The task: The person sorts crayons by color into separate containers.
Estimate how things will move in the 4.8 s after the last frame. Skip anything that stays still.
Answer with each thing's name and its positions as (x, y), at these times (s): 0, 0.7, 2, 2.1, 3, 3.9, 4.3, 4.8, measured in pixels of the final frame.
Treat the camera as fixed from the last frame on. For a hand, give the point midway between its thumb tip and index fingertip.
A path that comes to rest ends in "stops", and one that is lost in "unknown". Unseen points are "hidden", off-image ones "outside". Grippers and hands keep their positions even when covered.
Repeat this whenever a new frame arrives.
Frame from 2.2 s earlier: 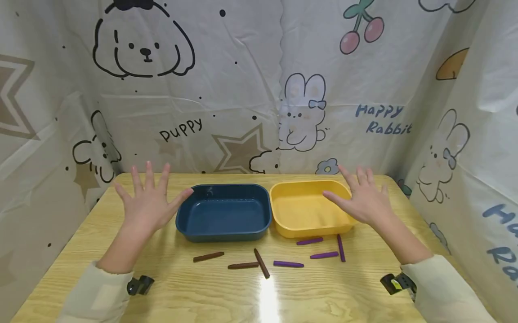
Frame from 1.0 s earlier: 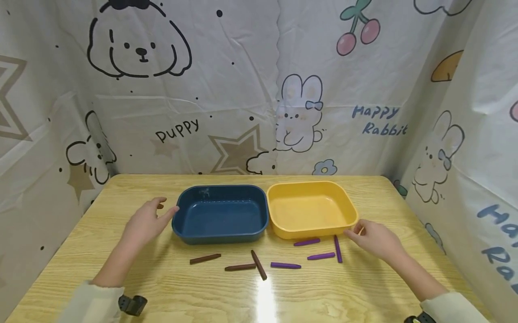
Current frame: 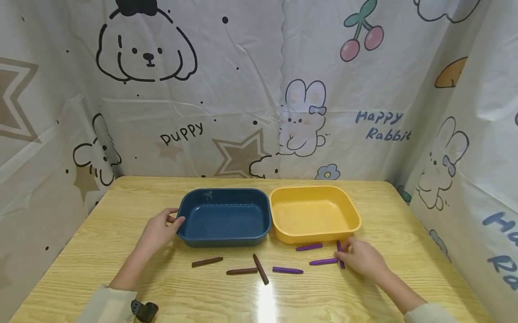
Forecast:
purple crayon: (341, 254) (344, 248) (308, 228) (306, 228) (284, 222) (253, 219) (244, 223) (233, 226)
right hand: (336, 250) (343, 251) (311, 230) (308, 230) (286, 224) (256, 220) (245, 222) (237, 226)

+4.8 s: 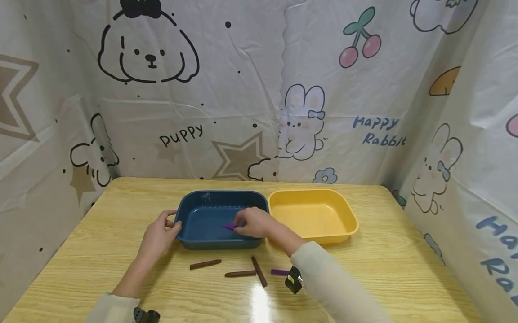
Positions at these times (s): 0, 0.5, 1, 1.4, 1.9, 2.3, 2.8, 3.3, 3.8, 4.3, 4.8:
right hand: (236, 228) (234, 230) (234, 232) (235, 232) (238, 225) (247, 221) (268, 225) (289, 236) (312, 246) (321, 253) (322, 257)

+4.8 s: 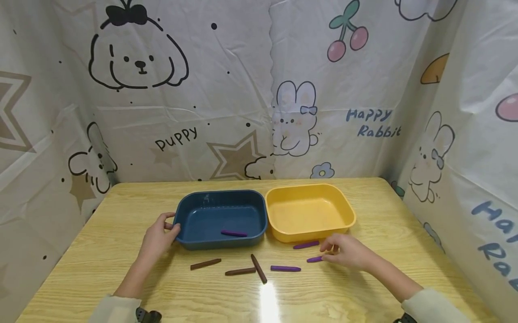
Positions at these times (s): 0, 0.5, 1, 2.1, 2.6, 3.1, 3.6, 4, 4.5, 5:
purple crayon: (319, 259) (320, 259) (320, 261) (319, 261) (317, 260) (307, 243) (288, 228) (271, 224) (257, 221) (245, 220)
right hand: (319, 252) (321, 255) (320, 259) (318, 258) (316, 257) (308, 244) (290, 229) (276, 224) (263, 221) (251, 220)

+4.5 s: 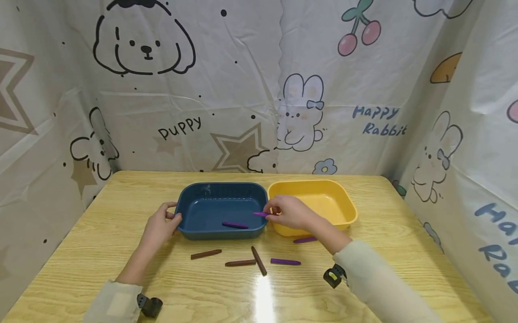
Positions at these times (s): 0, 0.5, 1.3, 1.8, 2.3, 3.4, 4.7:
purple crayon: (264, 214) (251, 213) (239, 215) (237, 216) (234, 217) (234, 220) (238, 221)
right hand: (265, 215) (253, 214) (241, 215) (239, 216) (235, 217) (237, 219) (240, 213)

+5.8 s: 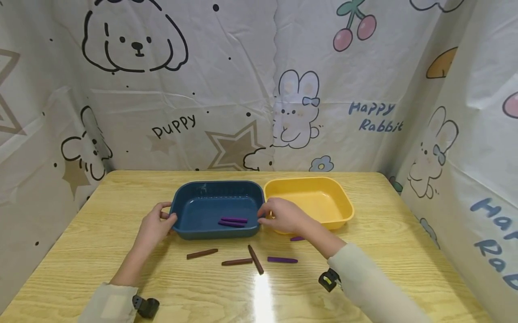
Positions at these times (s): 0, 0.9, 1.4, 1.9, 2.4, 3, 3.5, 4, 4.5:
right hand: (258, 219) (282, 228) (296, 237) (304, 241) stops

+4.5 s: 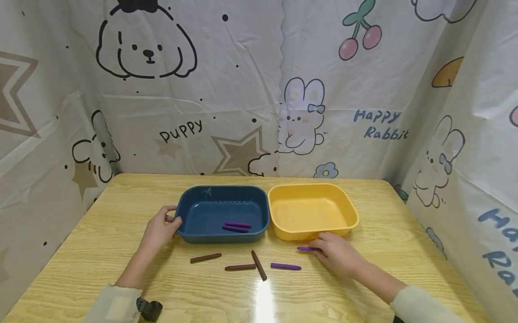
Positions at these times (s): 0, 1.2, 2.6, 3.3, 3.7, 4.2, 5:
purple crayon: (309, 249) (285, 226) (251, 217) (243, 214) (241, 214) (238, 217) (236, 220)
right hand: (308, 248) (287, 228) (254, 218) (246, 215) (244, 214) (242, 215) (240, 218)

